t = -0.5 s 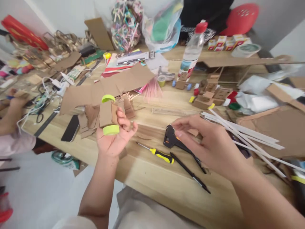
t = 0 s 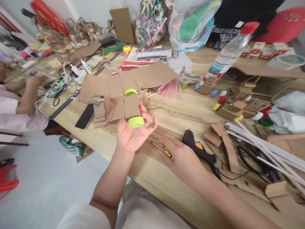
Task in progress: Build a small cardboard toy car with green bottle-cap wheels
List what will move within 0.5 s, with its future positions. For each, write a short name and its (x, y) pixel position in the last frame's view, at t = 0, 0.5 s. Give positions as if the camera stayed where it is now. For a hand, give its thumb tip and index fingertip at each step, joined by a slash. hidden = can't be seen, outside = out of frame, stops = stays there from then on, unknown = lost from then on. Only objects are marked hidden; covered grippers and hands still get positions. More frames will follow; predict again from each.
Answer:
cardboard toy car with green bottle-cap wheels: (133, 108) (101, 100)
left hand: (132, 106)/(139, 105) (98, 100)/(99, 100)
right hand: (158, 148)/(155, 146) (190, 118)/(198, 141)

